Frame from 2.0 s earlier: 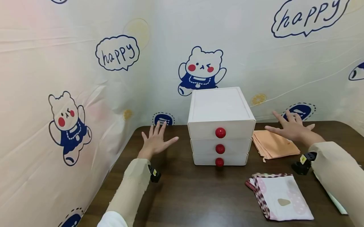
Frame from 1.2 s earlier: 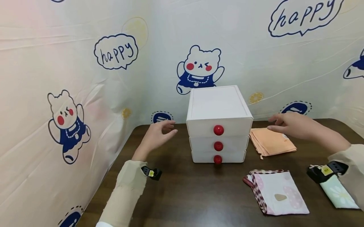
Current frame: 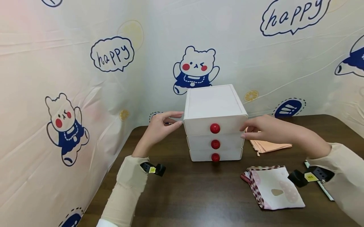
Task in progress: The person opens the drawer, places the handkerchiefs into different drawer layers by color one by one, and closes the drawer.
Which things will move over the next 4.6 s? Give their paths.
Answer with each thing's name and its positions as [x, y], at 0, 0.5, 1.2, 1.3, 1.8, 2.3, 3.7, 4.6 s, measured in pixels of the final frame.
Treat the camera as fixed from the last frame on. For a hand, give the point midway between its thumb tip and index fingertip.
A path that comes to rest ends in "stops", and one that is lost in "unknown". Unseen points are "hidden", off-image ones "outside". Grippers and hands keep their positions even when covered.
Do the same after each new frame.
right hand: [235, 135] [223, 136] [213, 136] [213, 136] [212, 134] [213, 134] [213, 138] [213, 144]

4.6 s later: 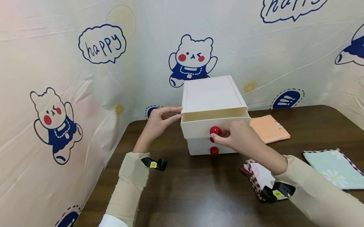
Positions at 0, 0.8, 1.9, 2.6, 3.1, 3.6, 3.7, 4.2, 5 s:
white drawer with red knob: [216, 125] [216, 128] [217, 133] [219, 136] [219, 138] [219, 139] [219, 139] [220, 142] [222, 145]
right hand: [212, 139] [214, 144] [216, 150] [216, 155] [215, 159] [217, 161] [216, 161] [217, 165] [219, 170]

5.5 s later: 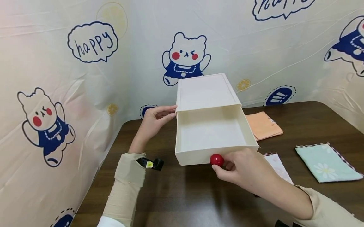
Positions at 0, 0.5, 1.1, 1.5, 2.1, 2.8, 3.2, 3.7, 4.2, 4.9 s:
right hand: [214, 170] [213, 170] [216, 171] [224, 171] [237, 171] [244, 168] [248, 168] [257, 162] [266, 153] [276, 154]

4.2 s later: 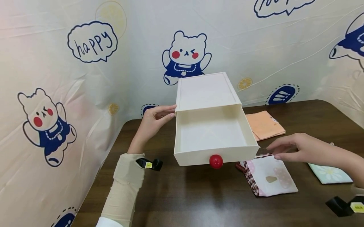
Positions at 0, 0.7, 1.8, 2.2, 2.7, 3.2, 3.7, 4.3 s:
right hand: [267, 154] [277, 155] [282, 164] [280, 163] [275, 164] [276, 169] [276, 167] [276, 166]

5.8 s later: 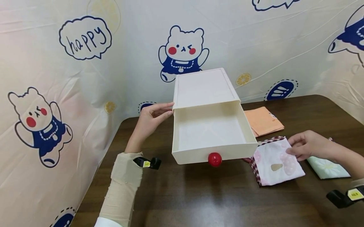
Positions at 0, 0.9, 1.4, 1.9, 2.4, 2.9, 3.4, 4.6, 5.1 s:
pink and white handkerchief with checkered trim: [275, 161] [282, 155] [284, 150] [286, 144] [286, 139] [288, 133] [287, 128] [286, 110] [285, 104]
right hand: [282, 152] [286, 144] [288, 139] [292, 133] [293, 128] [294, 122] [294, 115] [294, 97] [293, 89]

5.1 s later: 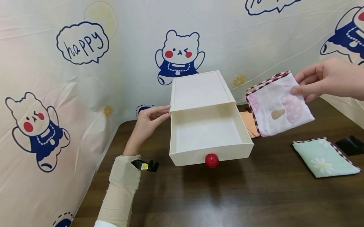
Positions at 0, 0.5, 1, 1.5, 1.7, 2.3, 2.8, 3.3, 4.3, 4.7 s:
pink and white handkerchief with checkered trim: [279, 105] [276, 98] [270, 92] [263, 89] [262, 88] [257, 86] [247, 88] [239, 93] [222, 96] [214, 99]
right hand: [286, 90] [285, 83] [281, 77] [274, 72] [272, 72] [268, 69] [257, 73] [249, 77] [229, 82] [220, 84]

